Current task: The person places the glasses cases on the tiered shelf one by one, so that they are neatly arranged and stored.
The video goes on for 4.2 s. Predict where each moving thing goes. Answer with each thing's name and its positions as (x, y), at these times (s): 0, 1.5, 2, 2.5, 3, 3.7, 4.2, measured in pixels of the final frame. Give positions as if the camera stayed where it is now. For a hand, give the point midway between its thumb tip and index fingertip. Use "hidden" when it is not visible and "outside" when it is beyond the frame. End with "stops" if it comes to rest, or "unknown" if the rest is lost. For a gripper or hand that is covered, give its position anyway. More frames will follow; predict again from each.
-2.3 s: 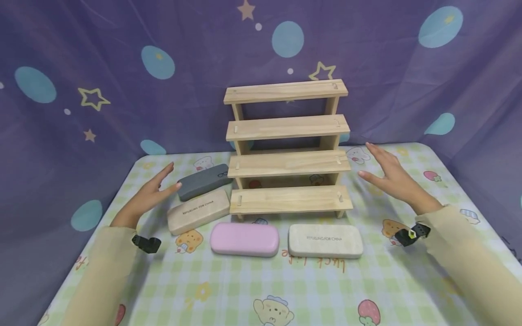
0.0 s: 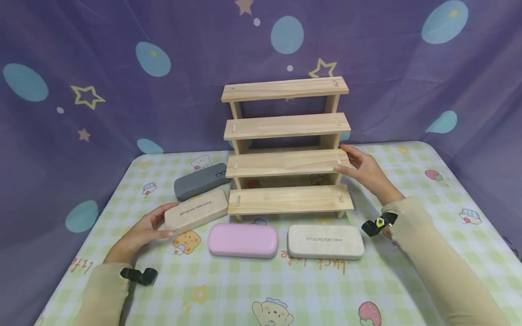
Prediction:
beige glasses case: (196, 210) (196, 210) (195, 210) (194, 206) (185, 206) (180, 193) (187, 187)
left hand: (170, 217) (174, 217) (174, 216) (170, 210) (161, 209) (155, 197) (160, 191)

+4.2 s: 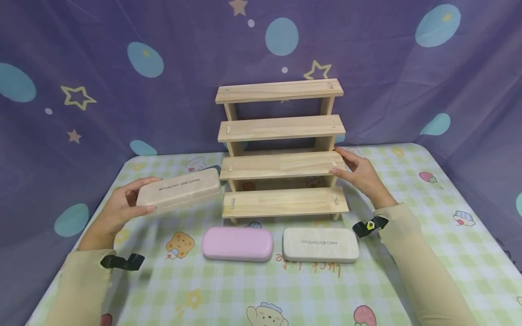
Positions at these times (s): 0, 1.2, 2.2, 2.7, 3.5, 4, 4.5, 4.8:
beige glasses case: (179, 190) (214, 175) (259, 147) (273, 133) (282, 105) (283, 96) (280, 89) (283, 83)
left hand: (152, 194) (186, 174) (229, 143) (244, 130) (254, 101) (255, 94) (254, 88) (257, 83)

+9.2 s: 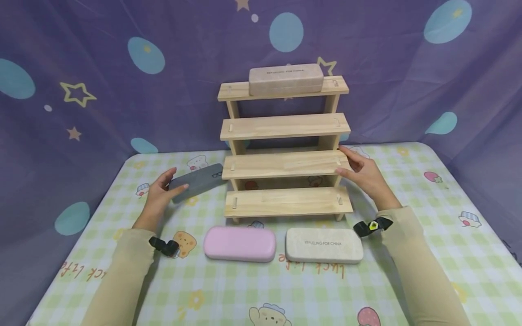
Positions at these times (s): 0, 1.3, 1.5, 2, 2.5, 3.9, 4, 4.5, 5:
dark gray glasses case: (197, 181) (196, 180) (196, 181) (195, 181) (190, 176) (191, 169) (195, 169) (222, 170) (241, 165)
left hand: (175, 176) (180, 188) (179, 188) (176, 187) (172, 182) (163, 175) (166, 175) (187, 174) (207, 167)

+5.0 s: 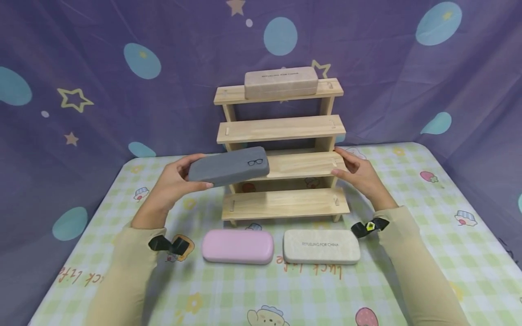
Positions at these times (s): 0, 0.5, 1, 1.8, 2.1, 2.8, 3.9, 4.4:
dark gray glasses case: (228, 168) (247, 160) (264, 150) (275, 130) (277, 124) stops
left hand: (204, 170) (220, 161) (237, 149) (250, 129) (252, 123) (257, 120) (256, 120) (251, 119)

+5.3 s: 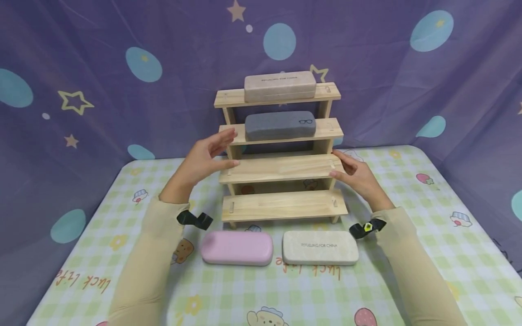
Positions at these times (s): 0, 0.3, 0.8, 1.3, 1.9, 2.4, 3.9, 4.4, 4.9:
left hand: (231, 145) (230, 159) (228, 192) (217, 216) (210, 228) (212, 236) (217, 246) stops

